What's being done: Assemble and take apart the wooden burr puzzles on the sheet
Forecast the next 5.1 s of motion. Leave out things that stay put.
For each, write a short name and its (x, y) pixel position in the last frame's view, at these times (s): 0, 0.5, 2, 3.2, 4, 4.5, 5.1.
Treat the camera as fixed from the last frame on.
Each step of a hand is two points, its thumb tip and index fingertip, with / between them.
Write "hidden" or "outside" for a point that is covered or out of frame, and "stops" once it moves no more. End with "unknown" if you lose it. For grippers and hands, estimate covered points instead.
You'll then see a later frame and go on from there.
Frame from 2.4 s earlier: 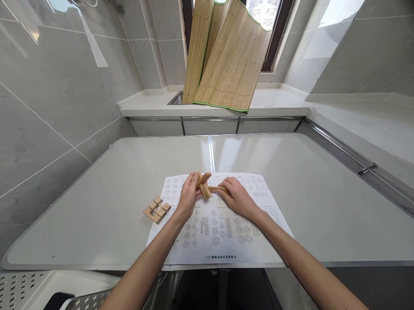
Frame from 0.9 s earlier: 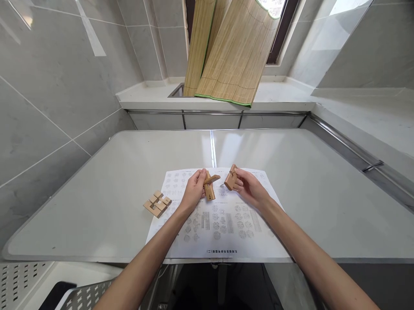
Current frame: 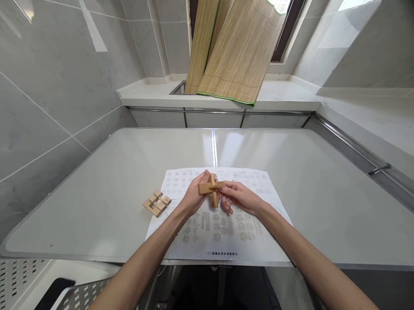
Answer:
small notched wooden burr puzzle: (157, 203) (157, 203) (157, 203) (157, 207) (162, 204) (203, 196) (213, 194)
wooden slat with closed slot: (214, 193) (212, 193) (256, 163) (256, 168) stops
wooden slat with side notch: (210, 187) (206, 193) (262, 167) stops
wooden slat with side notch: (218, 186) (216, 193) (254, 167) stops
left hand: (210, 170)/(217, 182) (210, 172)/(216, 182) (205, 169)/(212, 172) (169, 209)/(154, 195) (174, 208)/(160, 192) (213, 207)/(207, 184) (217, 208)/(210, 187)
right hand: (219, 188)/(211, 189) (220, 196)/(216, 203) (251, 162)/(252, 166) (226, 181)/(228, 185) (225, 182)/(228, 185) (225, 180)/(227, 184) (217, 189)/(222, 193)

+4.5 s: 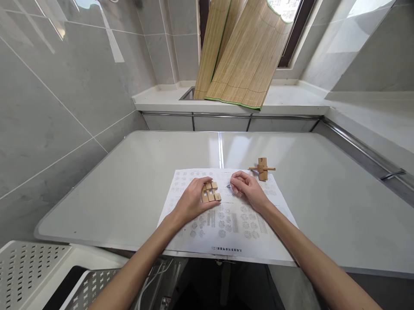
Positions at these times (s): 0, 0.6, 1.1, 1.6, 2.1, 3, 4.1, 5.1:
small notched wooden burr puzzle: (210, 193) (219, 192) (217, 188) (215, 183) (218, 184) (219, 184) (208, 172) (213, 178)
left hand: (219, 203)/(214, 183) (223, 205)/(216, 186) (222, 197)/(215, 176) (222, 191)/(214, 171) (227, 197)/(220, 175) (226, 198)/(223, 179) (216, 178)/(205, 167) (221, 189)/(212, 172)
right hand: (230, 179)/(233, 183) (224, 187)/(228, 191) (220, 202)/(227, 196) (234, 176)/(230, 176) (226, 182)/(224, 184) (226, 180)/(226, 182) (220, 199)/(216, 193) (227, 184)/(222, 179)

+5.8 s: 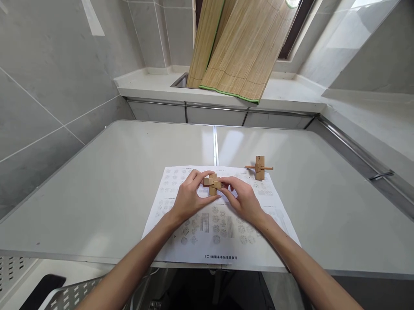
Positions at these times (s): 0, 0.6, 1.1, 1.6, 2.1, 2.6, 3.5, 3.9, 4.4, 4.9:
small notched wooden burr puzzle: (213, 183) (215, 183) (218, 185) (232, 169) (241, 166) stops
left hand: (219, 195)/(214, 175) (223, 197)/(217, 173) (220, 198)/(220, 173) (215, 185)/(211, 170) (214, 184)/(211, 173) (214, 184)/(213, 180) (201, 173)/(199, 180) (180, 156)/(179, 162) (175, 158)/(173, 164) (175, 157)/(171, 165)
right hand: (223, 188)/(217, 182) (223, 183)/(219, 181) (224, 184)/(222, 195) (235, 170)/(234, 174) (242, 167)/(243, 169) (226, 181)/(225, 184) (224, 183)/(227, 187) (225, 181)/(227, 186) (235, 167)/(237, 175) (239, 164)/(239, 173)

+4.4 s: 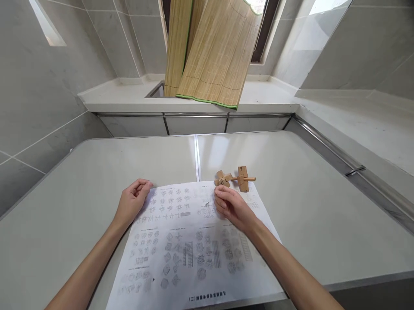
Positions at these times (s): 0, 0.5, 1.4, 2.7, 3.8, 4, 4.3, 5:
wooden slat with closed slot: (243, 179) (243, 179) (243, 179) (209, 202) (192, 213) (194, 214) (196, 215) (205, 198)
wooden slat with side notch: (248, 179) (248, 179) (249, 182) (206, 205) (188, 219) (190, 219) (191, 217) (195, 210)
wooden slat with side notch: (241, 179) (241, 179) (240, 183) (211, 205) (194, 213) (194, 215) (194, 214) (192, 196)
left hand: (152, 185)/(151, 191) (151, 184)/(148, 193) (151, 190)/(143, 196) (188, 223)/(183, 201) (196, 234)/(188, 198) (197, 238)/(190, 198) (201, 240)/(190, 201) (194, 228)/(194, 208)
right hand: (216, 191)/(220, 198) (220, 186)/(221, 196) (238, 181)/(237, 186) (207, 213)/(200, 215) (202, 209)/(207, 222) (200, 211)/(209, 228) (199, 210)/(206, 226) (201, 211)/(205, 226)

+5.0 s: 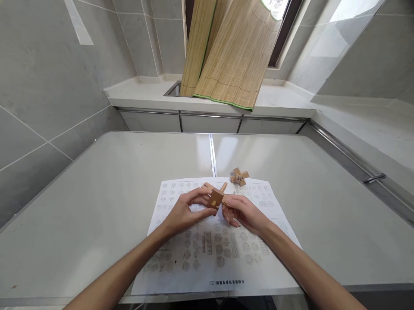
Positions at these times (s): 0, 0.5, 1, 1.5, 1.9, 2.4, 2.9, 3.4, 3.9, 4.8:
wooden slat with closed slot: (222, 189) (224, 185) (228, 187) (228, 187) (229, 188) (219, 200) (222, 206) (223, 205) (222, 205) (224, 201)
wooden slat with side notch: (215, 198) (208, 196) (184, 180) (180, 181) (175, 182) (169, 185) stops
wooden slat with side notch: (210, 187) (219, 181) (222, 184) (221, 184) (221, 185) (214, 197) (211, 201) (210, 199) stops
left hand: (216, 213)/(215, 195) (209, 201)/(204, 196) (186, 180)/(185, 180) (178, 181)/(180, 180) (171, 181)/(179, 177) (203, 192)/(208, 191) (204, 193)/(208, 201) (202, 190)/(206, 194) stops
right hand: (223, 199)/(225, 213) (229, 191)/(228, 201) (235, 185)/(237, 200) (235, 187)/(237, 201) (235, 187)/(231, 197) (226, 205)/(227, 202) (225, 207)/(221, 197) (222, 204)/(222, 196) (223, 203)/(220, 194) (225, 201)/(223, 192)

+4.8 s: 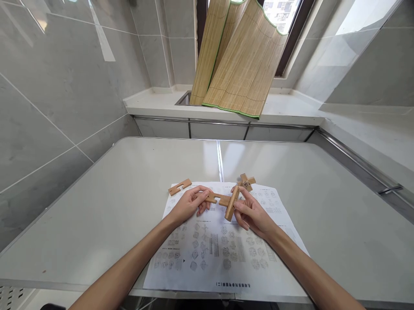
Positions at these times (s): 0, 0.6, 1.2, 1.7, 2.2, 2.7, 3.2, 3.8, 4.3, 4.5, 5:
wooden slat with closed slot: (232, 203) (239, 203) (230, 205) (229, 212) (227, 214) (213, 211) (197, 196) (193, 193) (186, 194) (182, 195) (182, 195)
wooden slat with side notch: (219, 199) (214, 190) (213, 194) (218, 206) (217, 208) (205, 212) (191, 195) (186, 189) (180, 189) stops
left hand: (210, 191)/(213, 197) (204, 185)/(205, 190) (206, 192)/(205, 194) (215, 213)/(218, 202) (218, 215)/(220, 206) (220, 227)/(222, 202) (193, 205)/(205, 184) (194, 197)/(190, 179) (186, 200)/(183, 182) (183, 203)/(174, 182) (179, 205)/(169, 186)
right hand: (233, 202)/(231, 195) (237, 200)/(233, 194) (231, 203)/(230, 196) (232, 207)/(228, 201) (230, 206)/(228, 202) (231, 209)/(224, 200) (232, 209)/(225, 203) (234, 207)/(226, 203) (236, 207)/(228, 204) (234, 207)/(227, 204) (258, 236)/(249, 231)

